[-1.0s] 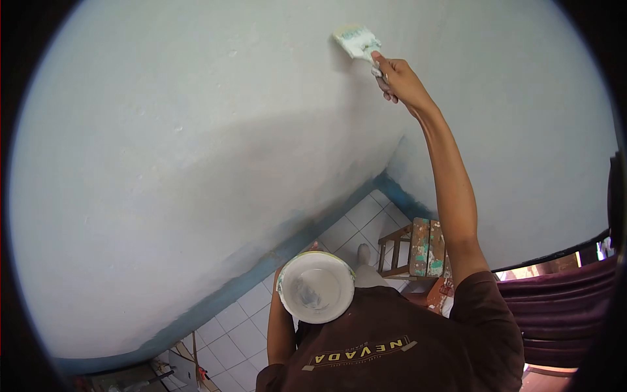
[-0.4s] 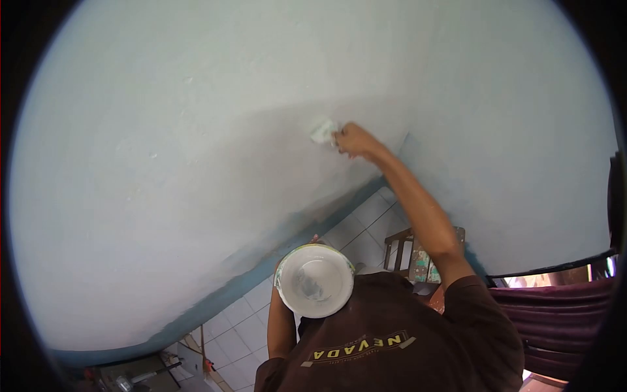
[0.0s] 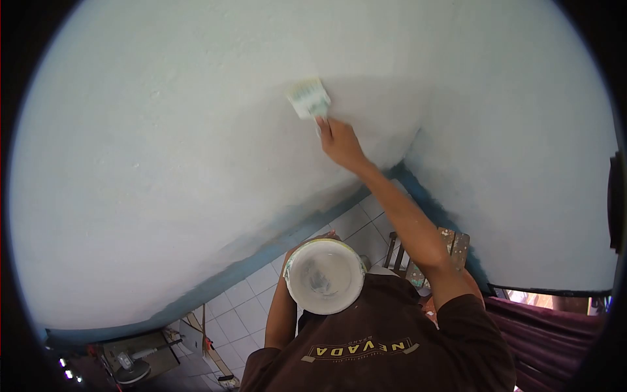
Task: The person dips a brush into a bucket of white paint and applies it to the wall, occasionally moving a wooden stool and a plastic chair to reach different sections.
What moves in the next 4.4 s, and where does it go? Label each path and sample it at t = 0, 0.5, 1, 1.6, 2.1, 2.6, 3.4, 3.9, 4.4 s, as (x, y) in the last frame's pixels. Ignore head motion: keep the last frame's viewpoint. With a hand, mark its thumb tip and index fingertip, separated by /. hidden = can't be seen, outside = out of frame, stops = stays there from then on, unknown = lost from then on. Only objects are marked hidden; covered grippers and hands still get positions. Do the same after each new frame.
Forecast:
wide paintbrush: (313, 106) (323, 111) (334, 153) (314, 125) (323, 101) (349, 186) (344, 152) (344, 164) (322, 95)
right hand: (317, 118)/(324, 133) (323, 114)/(330, 137) (336, 158)/(340, 170) (318, 136)/(324, 150) (331, 112)/(339, 138) (347, 186)/(344, 190) (346, 154)/(345, 170) (348, 169)/(349, 184) (327, 106)/(332, 132)

